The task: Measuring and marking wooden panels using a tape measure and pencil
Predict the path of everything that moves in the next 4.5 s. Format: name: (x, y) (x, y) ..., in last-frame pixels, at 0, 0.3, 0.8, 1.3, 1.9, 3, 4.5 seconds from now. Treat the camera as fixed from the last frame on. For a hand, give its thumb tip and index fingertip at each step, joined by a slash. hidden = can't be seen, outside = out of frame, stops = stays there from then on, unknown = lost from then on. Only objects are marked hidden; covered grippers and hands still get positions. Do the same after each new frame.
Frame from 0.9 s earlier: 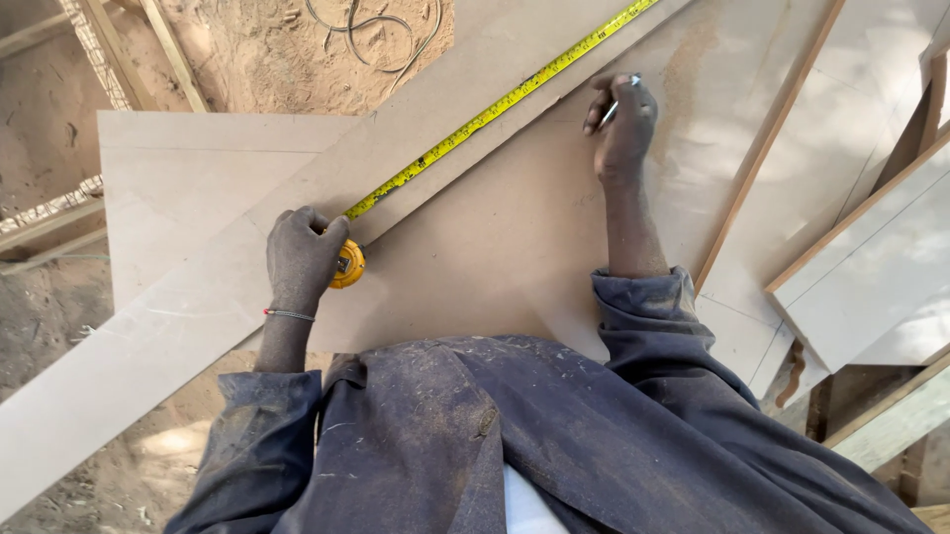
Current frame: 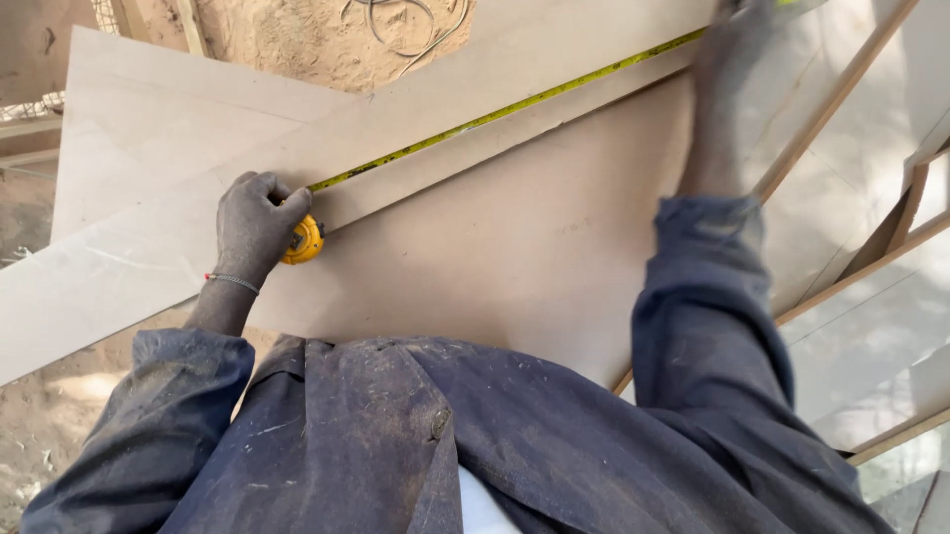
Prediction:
yellow tape measure: (301, 239) (298, 243) (203, 257) (224, 272) (285, 281) (305, 276) (308, 275)
short pencil: (760, 9) outside (770, 90) (769, 216) (767, 209) (530, 227) (525, 231)
long narrow wooden board: (341, 166) (341, 166) (303, 197) (306, 214) (283, 191) stops
left hand: (301, 198)/(287, 216) (302, 202)/(288, 216) (226, 215)/(210, 222) (255, 243)/(243, 248) (310, 253)/(299, 258) (316, 240)/(304, 242) (315, 238)/(306, 240)
right hand: (735, 6)/(732, 9) outside (776, 89)/(773, 82) (754, 201)/(759, 184) (747, 213)/(758, 178) (521, 231)/(514, 223) (517, 235)/(511, 229)

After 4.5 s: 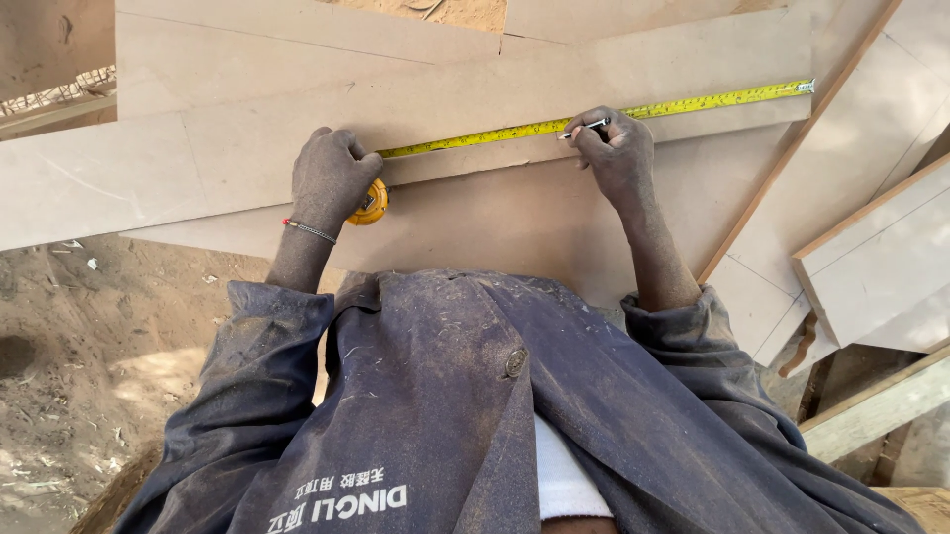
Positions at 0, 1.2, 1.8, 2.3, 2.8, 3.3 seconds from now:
yellow tape measure: (367, 200) (564, 264) (593, 260) stops
short pencil: (585, 128) (594, 251) (642, 245) (635, 236) stops
left hand: (371, 161)/(361, 165) (485, 292)/(478, 297) (398, 326)/(403, 320) (360, 448)/(357, 450) (366, 437)/(367, 429) (372, 415)/(370, 413)
right hand: (577, 132)/(570, 127) (550, 257)/(579, 232) (611, 247)/(628, 230) (618, 233)/(619, 221) stops

